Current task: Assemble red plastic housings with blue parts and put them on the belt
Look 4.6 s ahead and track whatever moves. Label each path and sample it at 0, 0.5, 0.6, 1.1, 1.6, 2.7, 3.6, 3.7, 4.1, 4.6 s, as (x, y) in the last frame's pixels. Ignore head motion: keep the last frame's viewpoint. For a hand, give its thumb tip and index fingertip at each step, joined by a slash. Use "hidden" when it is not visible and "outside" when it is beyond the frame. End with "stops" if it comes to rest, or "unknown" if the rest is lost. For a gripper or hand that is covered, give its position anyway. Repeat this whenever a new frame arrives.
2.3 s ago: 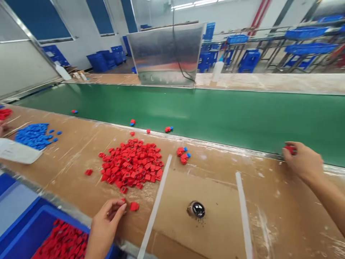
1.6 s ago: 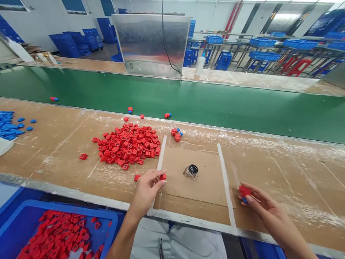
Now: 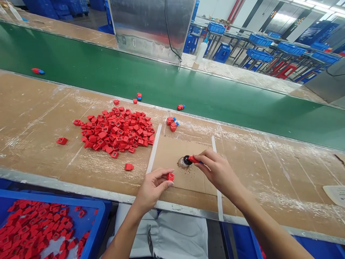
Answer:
red and blue plastic assembly: (195, 160) (198, 157) (198, 156) (184, 175) (183, 176) (212, 183) (185, 181) (184, 182) (179, 183) (182, 180)
small red plastic housing: (170, 176) (171, 176) (171, 176) (172, 178) (171, 178) (89, 162) stops
small red plastic housing: (129, 167) (129, 167) (129, 167) (129, 167) (129, 167) (127, 167) (176, 180) (176, 181) (174, 182) (177, 179)
left hand: (173, 182)/(175, 171) (173, 180)/(174, 169) (174, 181)/(174, 168) (175, 183)/(176, 173) (175, 184)/(177, 174) (133, 168)/(134, 167) (178, 187)/(179, 177) (179, 187)/(179, 177) (179, 187)/(178, 179) (180, 183)/(181, 176)
right hand: (196, 162)/(191, 160) (199, 160)/(195, 156) (200, 159)/(196, 155) (187, 179)/(182, 171) (186, 181)/(182, 172) (217, 187)/(212, 178) (188, 185)/(184, 177) (188, 186)/(184, 177) (185, 188)/(179, 186) (187, 183)/(182, 177)

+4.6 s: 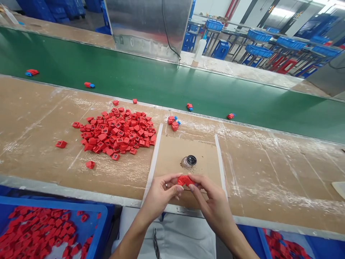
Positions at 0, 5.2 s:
red and blue plastic assembly: (89, 85) (235, 82)
left hand: (185, 185)/(186, 176) (95, 185)/(96, 169)
right hand: (192, 184)/(186, 178) (211, 109)/(207, 106)

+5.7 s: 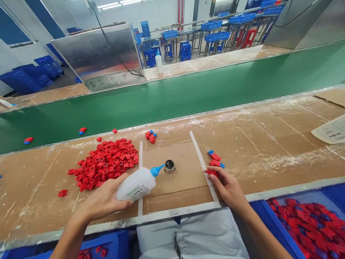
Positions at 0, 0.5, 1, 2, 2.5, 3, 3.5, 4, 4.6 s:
white glue bottle with blue nozzle: (137, 184) (144, 177) (144, 176) (145, 173) (145, 171) (144, 171) stops
left hand: (131, 201)/(134, 187) (134, 192)/(136, 181) (135, 190)/(135, 180) (135, 185)/(137, 175) (136, 183)/(138, 175) (134, 184)/(134, 174) (133, 184)/(133, 174) (134, 186)/(134, 175) (133, 186)/(133, 177)

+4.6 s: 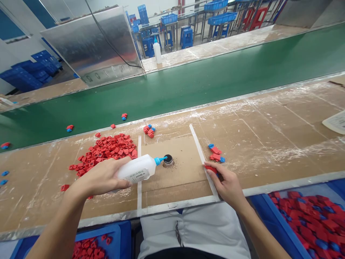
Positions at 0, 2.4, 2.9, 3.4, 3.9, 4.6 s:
white glue bottle with blue nozzle: (138, 169) outside outside outside hidden hidden
red and blue plastic assembly: (211, 169) hidden hidden hidden (214, 168) (176, 158)
small red plastic housing: hidden hidden hidden (119, 186) (159, 179) (161, 183)

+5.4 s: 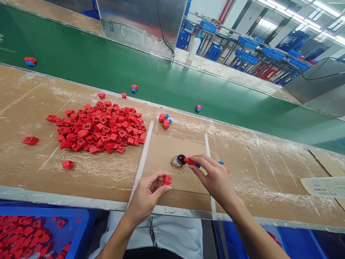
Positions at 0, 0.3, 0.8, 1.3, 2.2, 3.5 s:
red and blue plastic assembly: (191, 162) (192, 162) (192, 162) (191, 162) (182, 182) (175, 191)
small red plastic housing: (168, 180) (167, 180) (168, 181) (169, 181) (171, 184) (169, 190)
left hand: (171, 185)/(171, 177) (171, 185)/(171, 180) (172, 187)/(171, 181) (172, 187)/(171, 183) (172, 190)/(176, 183) (172, 195)/(173, 197)
right hand: (192, 165)/(187, 160) (191, 164)/(187, 160) (192, 165)/(187, 161) (191, 166)/(188, 161) (182, 188)/(179, 180) (180, 193)/(174, 197)

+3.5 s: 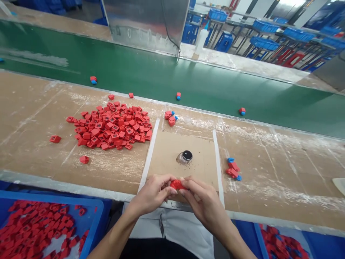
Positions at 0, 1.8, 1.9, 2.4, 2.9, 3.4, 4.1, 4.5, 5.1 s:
red and blue plastic assembly: (181, 186) (274, 158) stops
small red plastic housing: (175, 185) (269, 156) stops
red and blue plastic assembly: (243, 111) (261, 127) (265, 145) (241, 189) (235, 184) (229, 181) (226, 170) (210, 157) (195, 155)
small red plastic housing: hidden (146, 136) (146, 134) (153, 157) (150, 163) (148, 168) (163, 171) (173, 169) (172, 173)
left hand: (177, 189)/(179, 192) (142, 138)/(148, 137) (141, 137)/(146, 138) (157, 156)/(156, 152) (151, 162)/(150, 165) (144, 172)/(150, 163) (166, 177)/(164, 168) (176, 173)/(175, 166) (176, 179)/(175, 167)
right hand: (185, 188)/(179, 191) (257, 128)/(255, 123) (254, 147)/(250, 139) (227, 188)/(224, 178) (226, 186)/(222, 175) (224, 185)/(220, 174) (223, 175)/(217, 167) (210, 163)/(207, 154) (199, 160)/(194, 155)

